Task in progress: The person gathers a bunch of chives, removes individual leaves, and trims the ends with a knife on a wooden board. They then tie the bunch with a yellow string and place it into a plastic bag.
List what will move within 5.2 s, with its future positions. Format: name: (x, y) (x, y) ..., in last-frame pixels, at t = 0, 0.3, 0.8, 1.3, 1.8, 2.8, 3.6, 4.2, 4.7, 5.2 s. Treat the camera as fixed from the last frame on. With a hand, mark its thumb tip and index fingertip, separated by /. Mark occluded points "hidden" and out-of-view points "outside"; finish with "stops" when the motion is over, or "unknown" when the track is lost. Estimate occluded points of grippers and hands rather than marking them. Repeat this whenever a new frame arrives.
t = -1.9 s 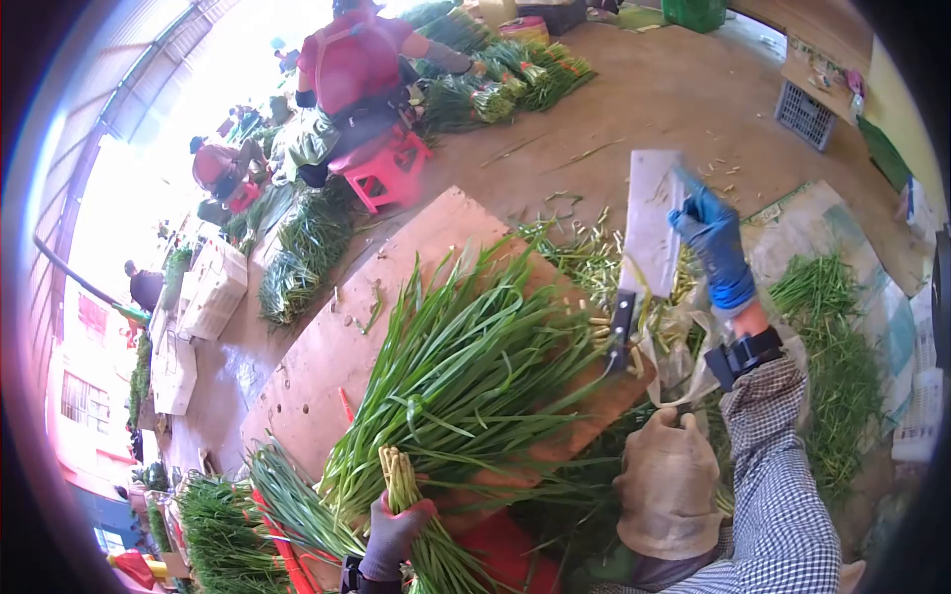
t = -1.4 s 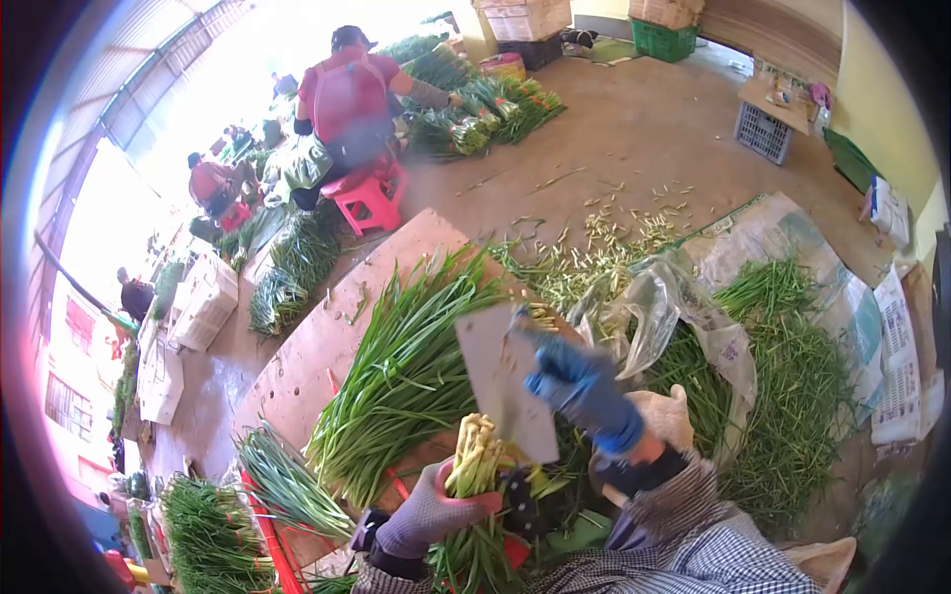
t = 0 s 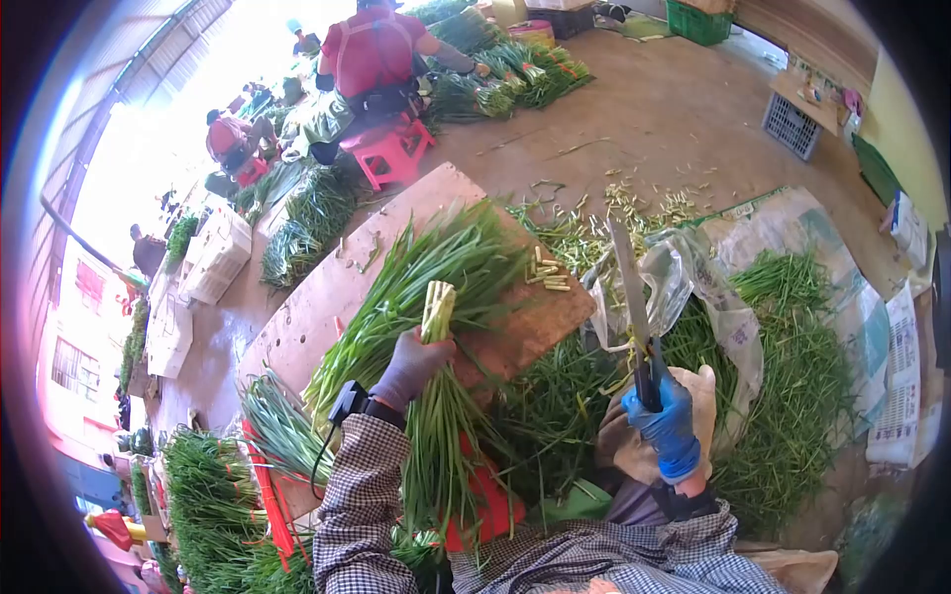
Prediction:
bunch of green chives: (435, 401) (474, 420) (500, 408) (502, 405) (505, 404) (480, 440) (523, 498) (712, 477) (678, 506) (590, 467)
cleaver with black handle: (635, 304) (630, 336) (608, 335) (579, 381) (577, 359) (672, 332) (661, 366) stops
left hand: (452, 346)/(448, 340) (499, 373)/(482, 344) (531, 363)/(510, 329) (541, 355)/(511, 332) (530, 358)/(516, 340) (500, 396)/(494, 368) (553, 503)/(529, 361) (567, 456)/(670, 407) (661, 486)/(672, 483) (540, 477)/(535, 458)
right hand: (628, 398)/(652, 346) (635, 386)/(641, 342) (614, 380)/(617, 347) (608, 417)/(608, 380) (620, 418)/(631, 420) (684, 367)/(694, 363) (475, 492)/(486, 419) (715, 511)/(750, 426) (824, 478)/(813, 457) (803, 489)/(797, 485)

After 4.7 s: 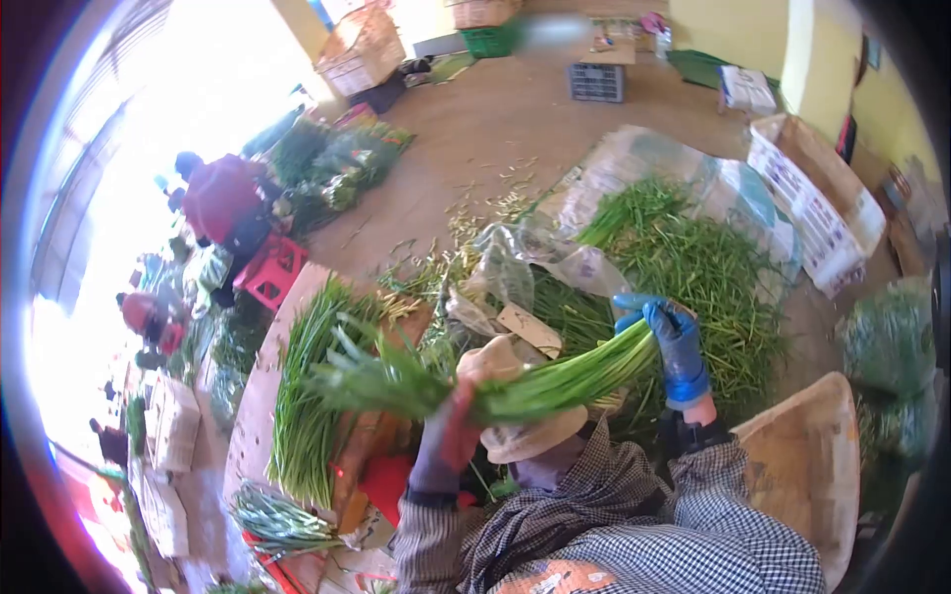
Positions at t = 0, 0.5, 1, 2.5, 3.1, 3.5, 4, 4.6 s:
bunch of green chives: (498, 394) (448, 409) (450, 438) (463, 430) (460, 429) (461, 415) (467, 396) (475, 407)
left hand: (474, 385)/(487, 381) (408, 428)/(396, 414) (456, 453)/(445, 439) (413, 447)/(405, 431) (405, 445)/(402, 423) (444, 417)/(451, 396) (438, 384)/(447, 372) (432, 395)/(437, 379)
right hand: (651, 306)/(632, 300) (688, 339)/(684, 340) (552, 396)/(564, 380) (626, 363)/(624, 334) (724, 299)/(719, 303) (665, 291)/(658, 301) (564, 361)/(556, 349) (677, 347)/(671, 337)

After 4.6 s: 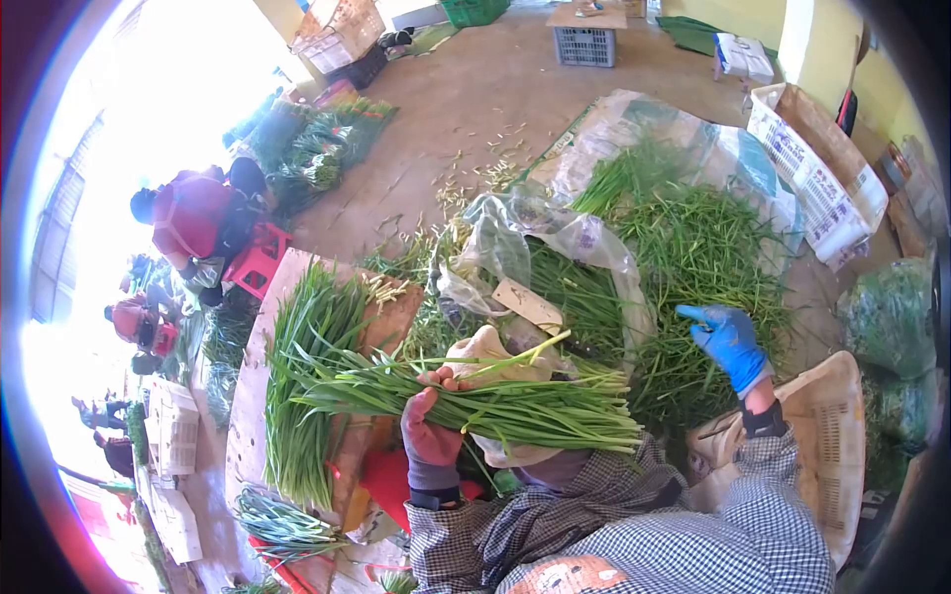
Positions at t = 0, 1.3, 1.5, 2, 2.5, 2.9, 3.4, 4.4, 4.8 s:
bunch of green chives: (475, 405) (489, 414) (488, 415) (486, 423) (492, 442) (478, 430) (484, 426) (495, 426) (455, 441)
left hand: (427, 394)/(431, 377) (418, 412)/(422, 394) (422, 414)/(424, 398) (407, 429)/(412, 407) (422, 470)/(432, 452) (412, 455)/(416, 439) (420, 458)/(419, 442) (422, 452)/(424, 437) (412, 456)/(421, 433)
right hand: (694, 328)/(686, 317) (702, 351)/(712, 317) (620, 378)/(611, 362) (690, 319)/(687, 322) (606, 390)/(596, 368) (613, 354)/(610, 350) (603, 365)/(598, 353) (625, 356)/(617, 327) (577, 333)/(577, 346)

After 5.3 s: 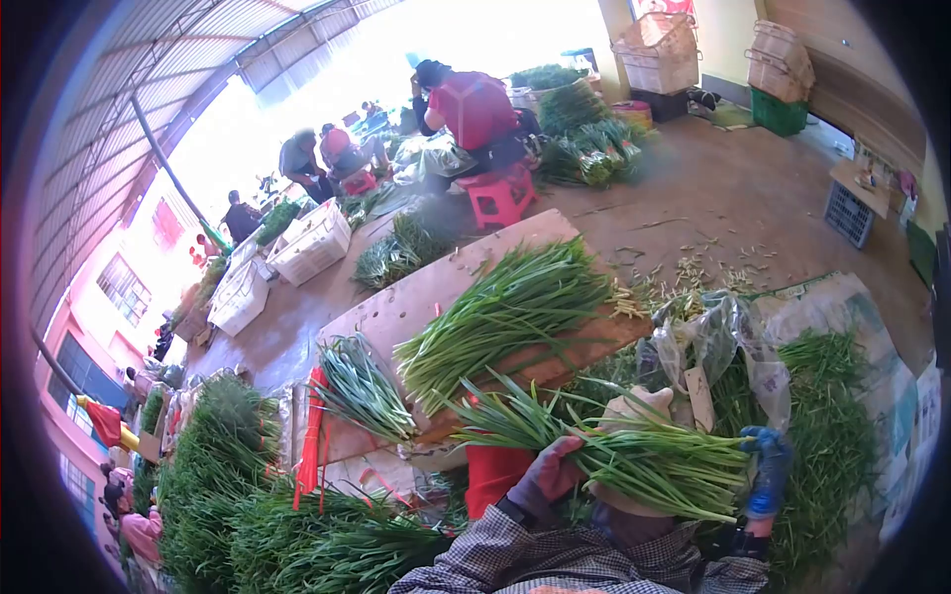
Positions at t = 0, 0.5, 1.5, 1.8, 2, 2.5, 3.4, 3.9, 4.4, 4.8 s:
bunch of green chives: (609, 450) (602, 446) (627, 459) (635, 463) (640, 460) (641, 465) (609, 450) (633, 451) stops
left hand: (575, 442)/(599, 431) (581, 437)/(599, 429) (589, 447)/(605, 437) (588, 467)/(592, 455) (587, 461)/(594, 451) (586, 460)/(593, 449) (578, 449)/(587, 436) (572, 449)/(579, 436) stops
right hand: (765, 431)/(753, 430) (733, 446)/(732, 453) (744, 471)/(734, 471) (758, 434)/(754, 437) (795, 470)/(792, 468) (752, 494)/(742, 483) (777, 494)/(769, 503) (768, 511)/(772, 496) (731, 498)/(721, 497) (746, 486)/(747, 474)

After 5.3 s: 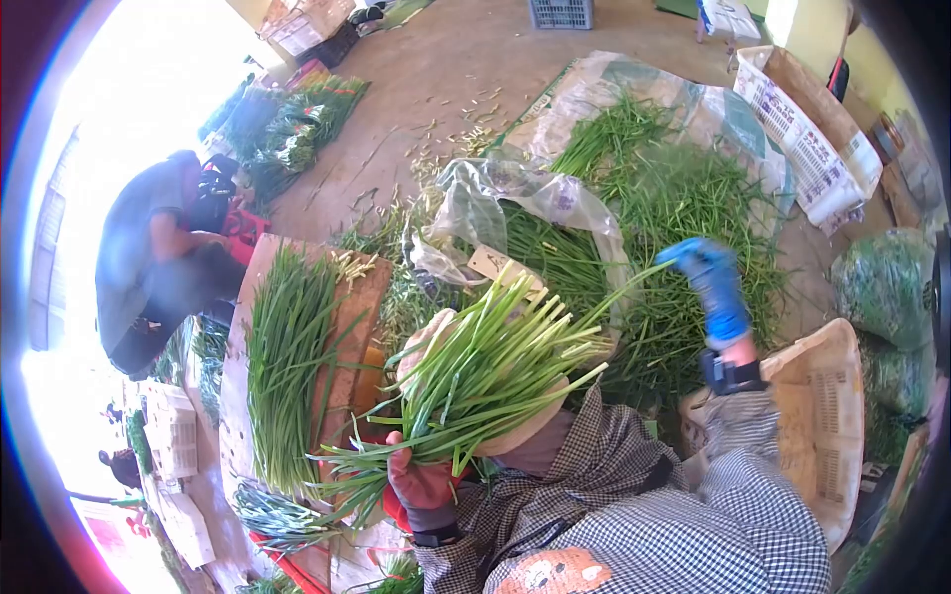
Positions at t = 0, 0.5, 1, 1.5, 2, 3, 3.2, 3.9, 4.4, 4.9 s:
bunch of green chives: (458, 398) (459, 396) (458, 398) (452, 402) (457, 405) (449, 416) (455, 413) (450, 413) (457, 407) (431, 445)
left hand: (403, 451)/(396, 437) (403, 449)/(397, 430) (399, 452)/(393, 435) (401, 453)/(396, 434) (401, 455)/(395, 437) (400, 455)/(394, 438) (401, 455)/(394, 438) (400, 456)/(395, 439) (401, 451)/(398, 433) (371, 493)/(370, 467)
right hand: (677, 257)/(669, 255) (610, 361)/(607, 346) (591, 363)/(594, 354) (576, 354)/(568, 311) (665, 293)/(658, 284) (544, 391)/(553, 388) (565, 284)/(561, 293) (554, 349)/(554, 337) (661, 291)/(654, 285) (745, 209)/(739, 203)

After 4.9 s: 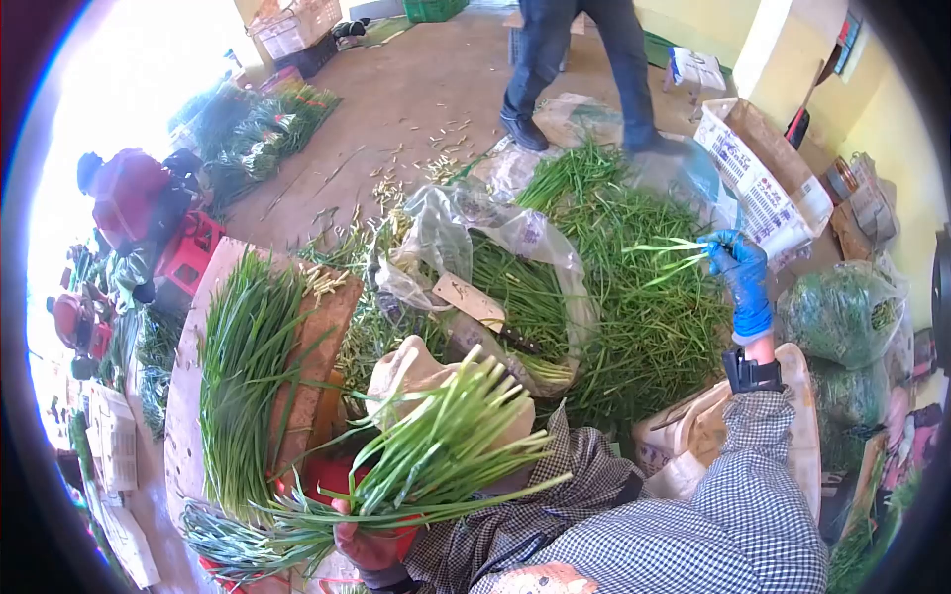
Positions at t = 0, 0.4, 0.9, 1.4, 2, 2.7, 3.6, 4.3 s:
bunch of green chives: (409, 468) (418, 486) (393, 485) (393, 452) (392, 474) (392, 473) (395, 476) (403, 476)
left hand: (346, 519)/(345, 491) (363, 516)/(360, 483) (355, 482)/(360, 466) (335, 445)/(335, 413) (336, 473)/(336, 456) (337, 476)/(342, 458) (343, 480)/(344, 463) (349, 480)/(350, 464)
right hand: (711, 246)/(706, 240) (651, 225)/(640, 219) (520, 299)/(498, 290) (549, 378)/(533, 372) (560, 363)/(558, 352) (532, 391)/(530, 390) (510, 424)/(503, 423) (560, 346)/(550, 311)

